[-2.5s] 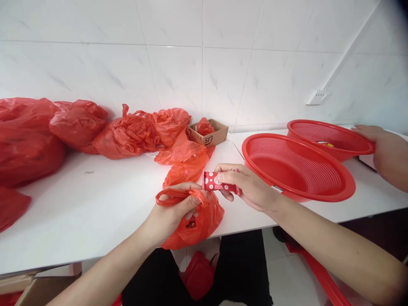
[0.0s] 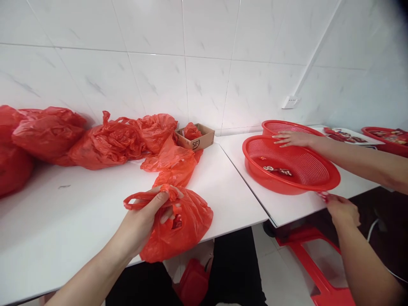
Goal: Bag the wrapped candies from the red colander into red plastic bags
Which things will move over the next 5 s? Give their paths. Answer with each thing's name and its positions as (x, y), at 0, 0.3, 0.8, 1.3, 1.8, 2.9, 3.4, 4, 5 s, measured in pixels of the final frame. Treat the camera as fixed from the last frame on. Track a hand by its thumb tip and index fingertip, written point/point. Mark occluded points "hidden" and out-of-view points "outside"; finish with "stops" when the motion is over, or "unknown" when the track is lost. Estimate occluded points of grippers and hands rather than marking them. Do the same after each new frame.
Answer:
red plastic bag with candies: (178, 223) (182, 220) (182, 224) (173, 235) (164, 243) (178, 217) (184, 206) (184, 203) (187, 208)
red polka-dot candy packet: (311, 190) (318, 189) (338, 189) (338, 189) hidden hidden hidden hidden hidden
left hand: (171, 189)/(178, 197) (174, 188)/(180, 196) (176, 190)/(182, 198) (192, 182)/(196, 193) (183, 197)/(191, 202) (154, 204)/(160, 209) (162, 204)/(168, 201) (166, 197)/(167, 199) (188, 201)/(186, 191)

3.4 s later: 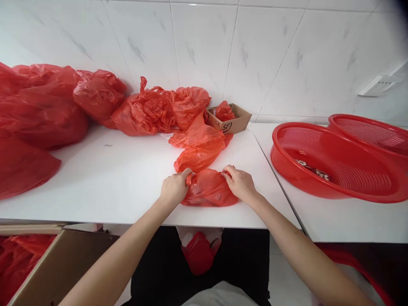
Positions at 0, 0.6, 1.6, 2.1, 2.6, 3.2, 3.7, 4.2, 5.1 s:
red plastic bag with candies: (208, 189) (208, 187) (212, 192) (149, 175) (104, 144) stops
red plastic bag: (200, 155) (200, 155) (200, 155) (200, 155) (200, 155) (217, 166) (223, 173) (220, 185) (201, 178)
left hand: (185, 180)/(191, 178) (190, 174)/(190, 177) (212, 184)/(211, 174) (159, 152)/(153, 158) (103, 128)/(100, 122) (191, 182)/(197, 176) (185, 184)/(174, 152) (194, 163)/(193, 148) (153, 182)/(149, 168)
right hand: (224, 173)/(224, 176) (222, 172)/(229, 177) (233, 166)/(237, 174) (227, 172)/(226, 162) (230, 167)/(229, 165) (238, 163)/(240, 158) (245, 175)/(237, 175) (257, 172)/(248, 166) (231, 186)/(226, 172)

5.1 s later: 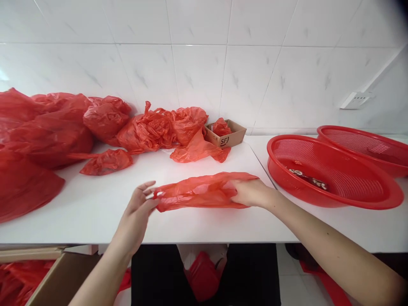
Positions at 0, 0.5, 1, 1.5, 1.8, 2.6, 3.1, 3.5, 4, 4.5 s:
red plastic bag: (203, 192) (210, 204) (210, 202) (210, 194) (212, 207) (221, 209) (224, 223) (223, 211) (217, 202) (218, 203)
red candy packet with black lettering: hidden hidden hidden hidden hidden hidden hidden (241, 159) (213, 209) (213, 209)
left hand: (157, 198)/(153, 185) (172, 187)/(184, 180) (215, 222)/(214, 216) (195, 207)/(199, 207) (205, 201)/(207, 192) (188, 206)/(187, 192) (186, 210)/(183, 195) (188, 202)/(182, 190) (185, 208)/(181, 191) (185, 209)/(180, 192)
right hand: (232, 199)/(226, 185) (247, 218)/(221, 194) (216, 201)/(208, 198) (220, 199)/(212, 187) (233, 234)/(211, 199) (282, 178)/(273, 170) unknown

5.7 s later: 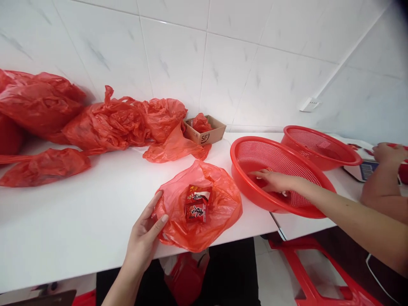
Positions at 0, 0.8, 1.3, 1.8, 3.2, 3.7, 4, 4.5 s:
dark red candy with white label: hidden (195, 199) (180, 218) stops
dark red candy with white pattern: (284, 192) (284, 192) (284, 192) (284, 192) (253, 164) (183, 210) stops
left hand: (167, 212)/(162, 192) (170, 213)/(161, 191) (169, 217)/(160, 192) (170, 214)/(159, 191) (171, 216)/(161, 192) (167, 218)/(158, 193) (168, 217)/(158, 193) (159, 216)/(144, 197)

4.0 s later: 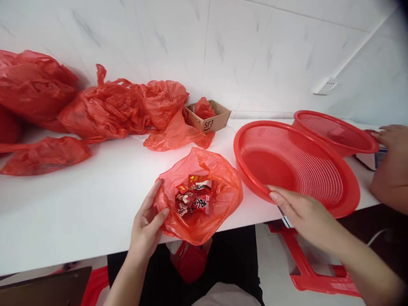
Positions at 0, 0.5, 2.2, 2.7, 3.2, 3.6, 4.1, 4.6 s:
red plastic bag: (198, 196) (194, 194) (171, 303) outside outside (162, 268) (169, 199) (154, 191)
red colander: (295, 168) (295, 161) (287, 162) stops
left hand: (170, 206)/(160, 182) (161, 205)/(145, 186) unknown
right hand: (273, 194)/(264, 186) (283, 181)/(276, 171) unknown

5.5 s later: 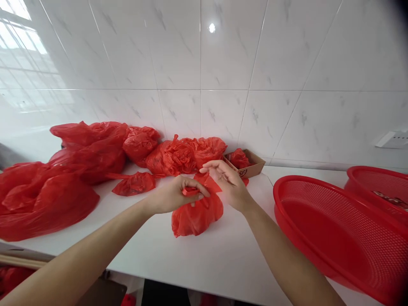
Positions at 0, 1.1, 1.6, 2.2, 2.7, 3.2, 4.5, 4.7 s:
red plastic bag: (197, 211) (200, 233) (204, 232) (204, 221) (201, 224) (201, 225) (156, 209) (129, 197)
left hand: (201, 197)/(207, 199) (169, 223)/(172, 230) (183, 215)/(188, 217) (184, 209)/(187, 210) (183, 213)/(187, 213) (184, 208)/(187, 214) (153, 197)/(158, 196) (130, 193)/(137, 189)
right hand: (209, 175)/(203, 173) (231, 203)/(235, 210) (216, 216)/(219, 221) (221, 211)/(217, 210) (192, 234)/(192, 219) (217, 208)/(217, 202) (228, 200)/(229, 204) (227, 201)/(228, 203)

